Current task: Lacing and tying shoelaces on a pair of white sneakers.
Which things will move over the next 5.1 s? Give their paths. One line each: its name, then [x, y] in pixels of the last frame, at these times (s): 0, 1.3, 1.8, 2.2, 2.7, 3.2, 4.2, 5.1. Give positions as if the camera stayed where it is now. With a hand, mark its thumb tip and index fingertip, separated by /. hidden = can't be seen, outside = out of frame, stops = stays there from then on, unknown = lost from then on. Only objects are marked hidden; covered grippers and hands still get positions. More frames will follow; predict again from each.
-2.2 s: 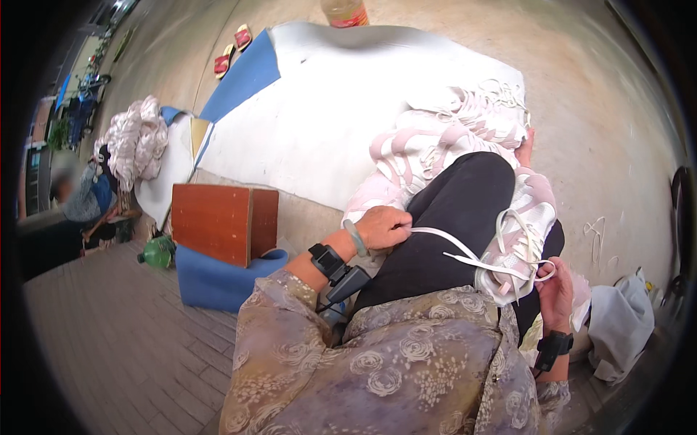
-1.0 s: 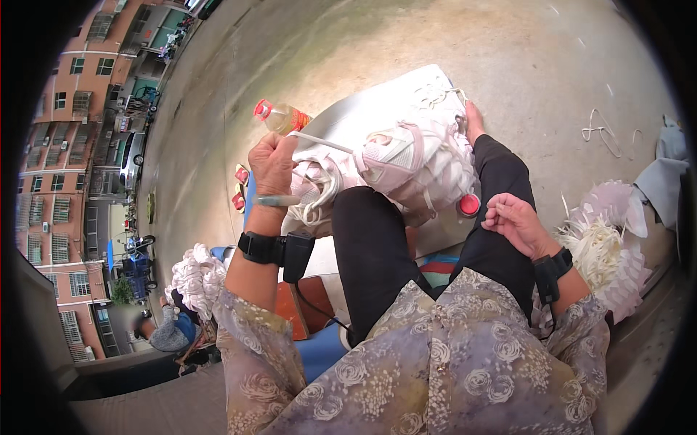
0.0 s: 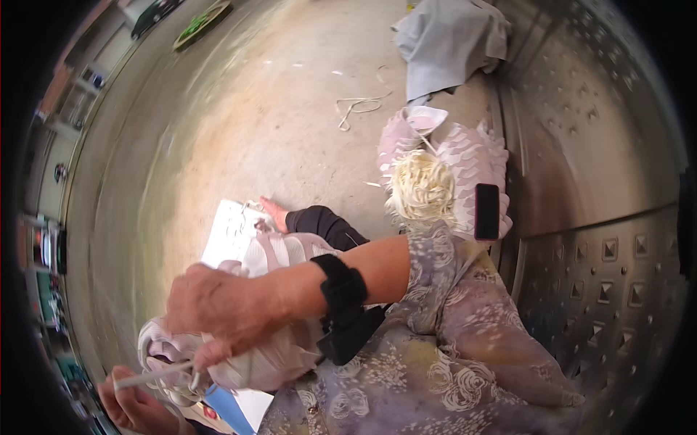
bundle of laced pink-and-white sneaker uppers: [261, 348] [226, 295] [244, 285] [252, 289] [283, 263] [210, 335] [451, 70] [454, 108]
left hand: [115, 382]/[125, 381] [98, 314]/[118, 344] [111, 343]/[118, 351] [103, 352]/[110, 362] [104, 320]/[106, 322] [129, 288]/[127, 298] [260, 292]/[253, 280] [251, 321]/[253, 324]
right hand: [212, 368]/[182, 333] [293, 294]/[275, 235] [433, 183]/[424, 184] [586, 121]/[561, 119] [427, 16]/[370, 12] [140, 315]/[150, 314] [456, 85]/[461, 75] [438, 144]/[439, 146]

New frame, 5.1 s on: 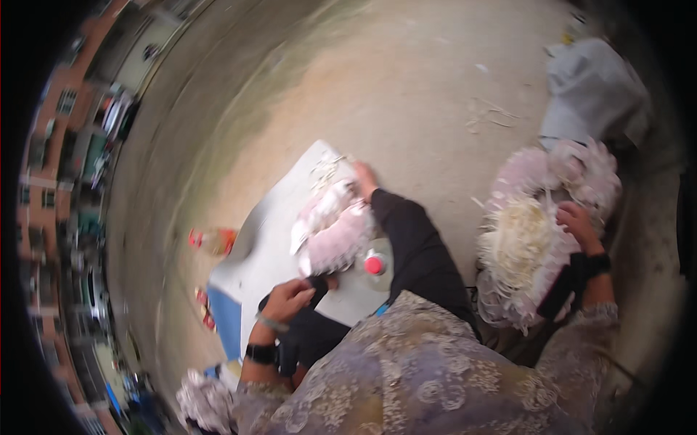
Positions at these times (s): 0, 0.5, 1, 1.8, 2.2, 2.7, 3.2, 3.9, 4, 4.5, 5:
bundle of unlaced pink-and-white sneaker uppers: [332, 228] [332, 228] [328, 231] [334, 231] [290, 246] [255, 310] [299, 303] [293, 303] [292, 302] [282, 308] [281, 347]
left hand: [310, 293]/[309, 294] [300, 272]/[302, 276] [307, 245]/[307, 243] [319, 239]/[320, 242] [291, 241]/[294, 249] [229, 315]/[240, 331] [275, 302]/[286, 316] [272, 304]/[284, 309] [282, 312]/[288, 316] [250, 329]/[251, 323] [176, 356]/[181, 348]
right hand: [559, 211]/[558, 211] [468, 202]/[464, 202] [469, 220]/[477, 226] [379, 177]/[379, 189] [521, 263]/[520, 267] [480, 219]/[477, 220] [331, 261]/[328, 256] [284, 302]/[282, 292] [285, 310]/[280, 293] [278, 312]/[264, 308] [267, 300]/[265, 301]

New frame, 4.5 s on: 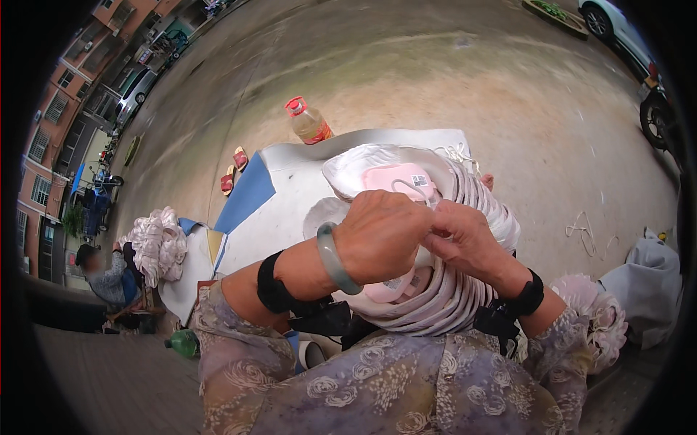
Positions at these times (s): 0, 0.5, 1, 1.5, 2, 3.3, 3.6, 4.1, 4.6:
bundle of unlaced pink-and-white sneaker uppers: [419, 239] [404, 277] [409, 242] [410, 240] [412, 240] [422, 247] [422, 247] [420, 248] [443, 245]
left hand: [411, 236]/[415, 231] [437, 200]/[461, 200] [437, 235]/[440, 228] [440, 220]/[437, 225] [435, 217]/[439, 212] [448, 18]/[461, 56] [455, 34]/[461, 70] [477, 161]/[471, 184] [526, 177]/[507, 195]
right hand: [432, 241]/[422, 226] [439, 223]/[433, 223] [458, 214]/[446, 217] [498, 207]/[494, 250] [496, 197]/[487, 242] [467, 177]/[440, 190] [474, 177]/[436, 184] [563, 268]/[490, 265] [604, 180]/[550, 179]

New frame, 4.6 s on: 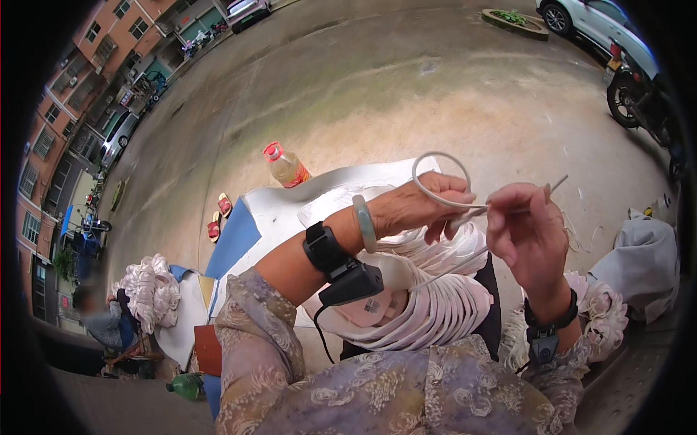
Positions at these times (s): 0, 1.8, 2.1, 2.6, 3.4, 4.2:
bundle of unlaced pink-and-white sneaker uppers: [412, 270] [423, 243] [421, 246] [423, 254] [436, 263] [427, 270]
left hand: [475, 199]/[461, 218] [455, 123]/[449, 147] [444, 113]/[441, 140] [463, 120]/[461, 149] [449, 167]/[447, 185] [465, 228]/[461, 230]
right hand: [546, 186]/[493, 198] [472, 177]/[455, 174] [482, 152]/[462, 158] [488, 169]/[473, 171] [472, 215]/[466, 232] [474, 198]/[478, 221]

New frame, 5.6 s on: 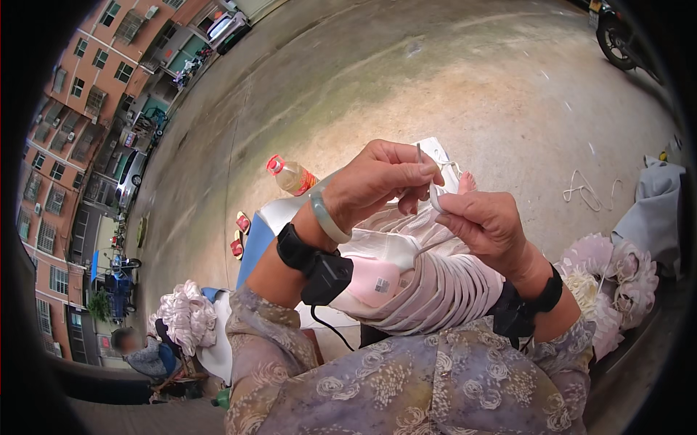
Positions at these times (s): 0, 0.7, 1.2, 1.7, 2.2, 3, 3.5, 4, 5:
bundle of unlaced pink-and-white sneaker uppers: [416, 266] [427, 263] [431, 259] [429, 256] [426, 258] [411, 252] [401, 257] [403, 257] [396, 259]
left hand: [430, 168]/[436, 181] [433, 212]/[455, 208] [428, 175]/[453, 169] [433, 166]/[433, 157] [415, 189]/[422, 174] [401, 231]/[405, 217] [396, 244]/[396, 232] [410, 281]/[410, 270] [369, 280]/[383, 237]
right hand: [445, 216]/[444, 202] [451, 182]/[440, 176] [446, 185]/[430, 180] [451, 166]/[440, 164] [445, 185]/[442, 196] [458, 221]/[459, 234] [452, 215]/[446, 234] [476, 265]/[479, 278] [449, 303]/[446, 261]

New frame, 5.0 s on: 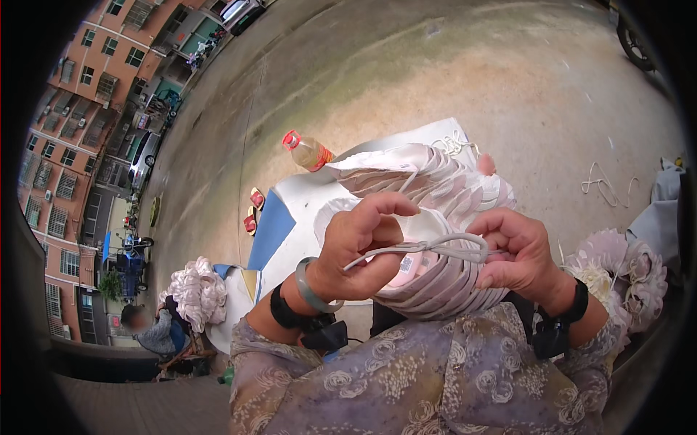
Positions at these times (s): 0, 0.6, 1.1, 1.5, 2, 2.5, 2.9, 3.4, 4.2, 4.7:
bundle of unlaced pink-and-white sneaker uppers: [419, 228] [416, 241] [340, 251] [316, 245] [345, 271] [361, 263] [365, 258] [352, 261] [359, 260] [380, 259]
left hand: [389, 250]/[407, 203] [373, 137]/[375, 147] [214, 71]/[215, 74] [197, 151]/[197, 157] [266, 220]/[263, 225] [284, 196]/[285, 206] [316, 206]/[319, 209] [421, 244]/[425, 239] [395, 266]/[394, 254] [341, 264]/[353, 271]
right hand: [474, 279]/[472, 234] [499, 240]/[485, 213] [389, 264]/[354, 209] [365, 237]/[341, 182] [385, 199]/[377, 194] [416, 236]/[412, 235] [429, 344]/[402, 326] [416, 272]/[407, 230] [426, 233]/[443, 232] [460, 240]/[457, 237]

